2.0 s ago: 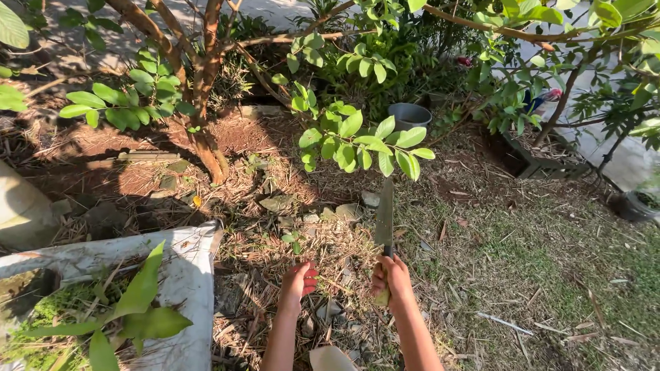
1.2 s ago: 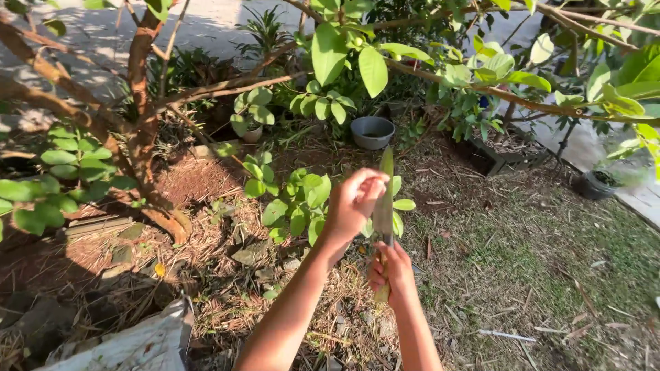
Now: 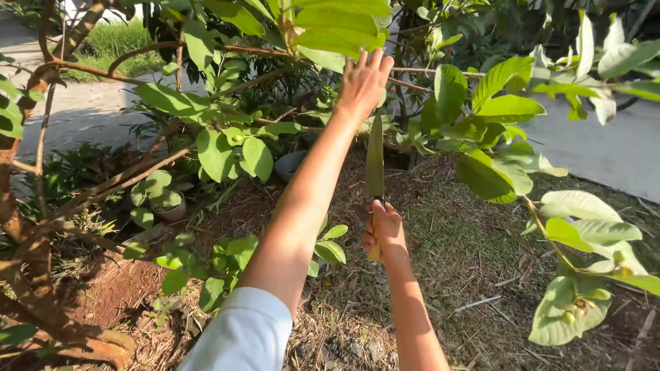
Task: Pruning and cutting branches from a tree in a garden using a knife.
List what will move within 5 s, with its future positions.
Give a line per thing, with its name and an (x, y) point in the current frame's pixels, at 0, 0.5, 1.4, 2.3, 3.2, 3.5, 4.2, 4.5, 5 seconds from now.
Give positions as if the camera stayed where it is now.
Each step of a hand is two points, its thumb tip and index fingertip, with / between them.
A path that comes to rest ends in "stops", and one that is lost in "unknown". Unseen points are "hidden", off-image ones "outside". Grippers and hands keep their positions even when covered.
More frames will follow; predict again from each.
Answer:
large knife with pale yellow handle: (375, 180) (374, 173) (360, 150) (349, 170) (351, 176) (344, 186) (362, 238) (368, 236) (376, 200)
thin forked leafy branch with flower buds: (397, 70) (384, 37) (236, 37) (333, 180) (301, 210) (301, 216) (285, 235) (292, 240) (302, 213)
left hand: (377, 70)/(383, 59) (363, 41)/(377, 17) (290, 37)/(299, 31) (305, 143)/(317, 134) (299, 177)/(304, 168) (286, 179)/(297, 187) (282, 217)/(284, 209) (290, 221)/(293, 214) (300, 205)/(298, 190)
right hand: (376, 202)/(370, 211) (376, 190)/(372, 202) (361, 164)/(358, 175) (346, 184)/(350, 196) (347, 194)/(354, 199) (363, 217)/(358, 227) (367, 251)/(350, 259) (328, 226)/(308, 232) (407, 251)/(379, 254)

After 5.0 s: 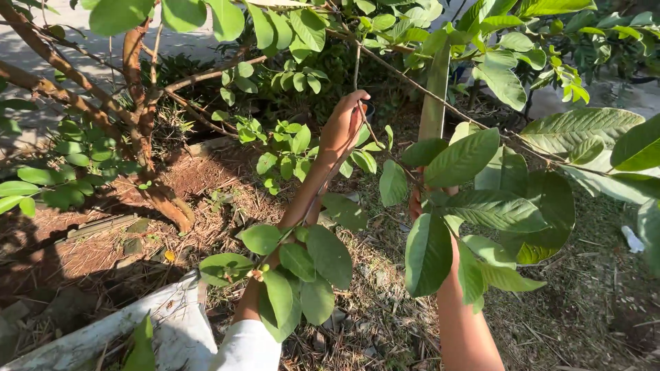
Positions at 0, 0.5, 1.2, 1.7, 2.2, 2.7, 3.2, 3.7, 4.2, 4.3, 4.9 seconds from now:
large knife with pale yellow handle: (432, 122) (470, 132) (589, 226) outside outside (642, 129) (646, 72) (625, 63) (636, 56) (636, 58) (626, 53)
thin forked leafy branch with flower buds: (363, 115) (419, 92) hidden hidden hidden hidden hidden hidden hidden hidden hidden
left hand: (362, 111)/(364, 96) (406, 106)/(409, 75) (469, 197)/(469, 194) (536, 223)/(540, 220) (529, 170)/(532, 169) (512, 115)/(513, 114) (536, 90)/(535, 87) (583, 98)/(577, 94) (626, 115)/(619, 113) (622, 116)/(614, 115) (617, 63)/(613, 61)
right hand: (448, 176)/(420, 172) (463, 163)/(453, 169) (586, 254)/(569, 257) outside outside (643, 148)/(630, 151) (645, 90)/(636, 95) (633, 79)/(625, 86) (644, 70)/(637, 78) (644, 71)/(638, 79) (633, 63)/(629, 72)

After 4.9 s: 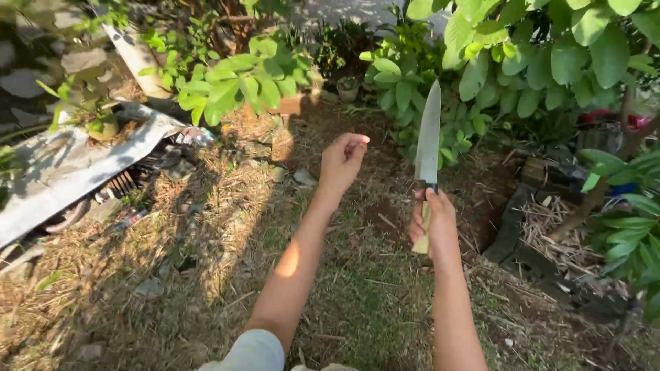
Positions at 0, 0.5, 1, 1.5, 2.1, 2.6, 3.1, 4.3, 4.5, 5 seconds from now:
large knife with pale yellow handle: (426, 162) (417, 142) (408, 114) (396, 109) (382, 95) (362, 85) (337, 55) (330, 53) (334, 45) (336, 20)
long brown leafy branch with side shoot: hidden hidden outside outside (215, 45) (222, 48) (222, 42) (230, 30) (227, 26) (207, 26)
left hand: (362, 145)/(365, 140) (349, 101)/(351, 93) (362, 2)/outside (340, 4)/outside (248, 40)/(242, 39) (253, 29)/(249, 30) (249, 27)/(249, 26) (259, 21)/(258, 20) (254, 20)/(252, 20) (243, 22)/(242, 15)
right hand: (432, 189)/(419, 197) (426, 165)/(415, 173) (416, 135)/(408, 142) (405, 128)/(396, 135) (393, 114)/(387, 121) (374, 103)/(368, 110) (344, 76)/(340, 82) (332, 72)/(330, 80) (337, 63)/(335, 71) (338, 45)/(335, 48)

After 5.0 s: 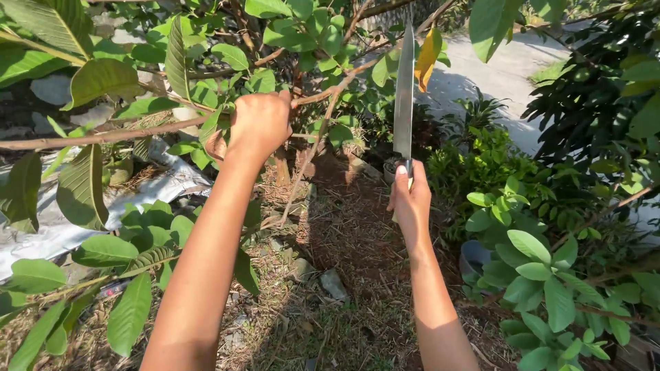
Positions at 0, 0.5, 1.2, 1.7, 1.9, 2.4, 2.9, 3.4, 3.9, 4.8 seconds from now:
large knife with pale yellow handle: (403, 134) (373, 50) (390, 92) (487, 62) (377, 108) (394, 100) (397, 143) (307, 234) (147, 255) outside
long brown leafy branch with side shoot: (229, 115) (201, 113) (242, 162) (239, 185) (216, 191) (223, 238) (230, 273) (209, 308) outside outside
left hand: (279, 114)/(278, 107) (254, 112)/(253, 103) (289, 144)/(285, 142) (280, 163)/(278, 162) (260, 164)/(258, 164) (251, 205)/(248, 203) (262, 235)/(260, 232) (246, 273)/(247, 265) (114, 326)/(112, 325) outside
right hand: (400, 166)/(394, 167) (375, 77)/(380, 75) (388, 109)/(392, 120) (452, 99)/(453, 100) (381, 130)/(389, 136) (397, 111)/(410, 115) (402, 164)/(404, 173) (297, 257)/(298, 261) (132, 302)/(140, 295) outside

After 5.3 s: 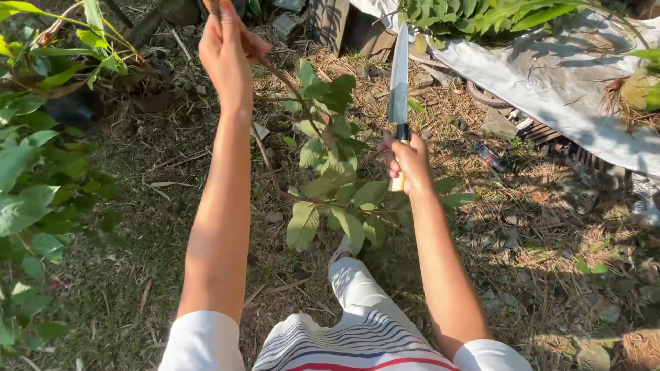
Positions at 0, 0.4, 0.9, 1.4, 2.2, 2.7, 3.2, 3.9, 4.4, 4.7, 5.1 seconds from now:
large knife with pale yellow handle: (399, 105) (407, 88) (391, 73) outside (300, 24) outside outside (303, 8) (307, 44) (316, 23) outside
long brown leafy branch with side shoot: (294, 93) (228, 90) (190, 106) (167, 1) (239, 3) outside outside outside (270, 2) outside outside
left hand: (223, 11)/(242, 31) (129, 70)/(169, 87) (73, 133)/(119, 136) (28, 14)/(73, 27) outside outside outside outside outside outside outside
right hand: (389, 141)/(391, 141) (399, 118)/(400, 122) (385, 105)/(387, 112) (343, 38)/(345, 47) (298, 61)/(312, 46) outside (296, 1)/(303, 14) (297, 27)/(301, 44) (298, 58)/(312, 61) (311, 39)/(315, 54) outside

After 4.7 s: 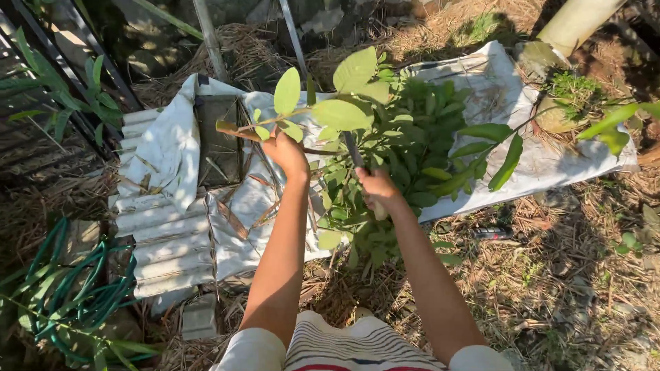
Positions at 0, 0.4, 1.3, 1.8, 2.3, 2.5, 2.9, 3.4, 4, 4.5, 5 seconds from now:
large knife with pale yellow handle: (354, 153) (414, 93) (430, 97) (370, 147) (352, 177) (359, 147) (364, 165) (395, 118) (376, 123) (341, 198) (352, 172)
long brown leafy branch with side shoot: (307, 150) (306, 146) (301, 146) (299, 148) (300, 155) (294, 148) (297, 149) (292, 158) (284, 158) (280, 181) (234, 181)
left hand: (279, 125)/(284, 128) (277, 123)/(283, 124) (269, 126)/(271, 124) (268, 117)/(269, 115) (271, 131)/(278, 140) (254, 131)/(260, 137) (266, 127)/(272, 140) (255, 143)/(261, 142) (244, 143)/(248, 140) (240, 161)/(242, 157) (198, 153)/(208, 166)
right hand: (357, 171)/(364, 182) (398, 133)/(390, 143) (418, 135)/(409, 147) (362, 152)/(366, 168) (352, 188)/(361, 193) (367, 167)/(364, 183) (365, 180)/(375, 184) (378, 162)/(381, 162) (371, 157)/(373, 168) (344, 211)/(352, 208) (357, 189)/(363, 203)

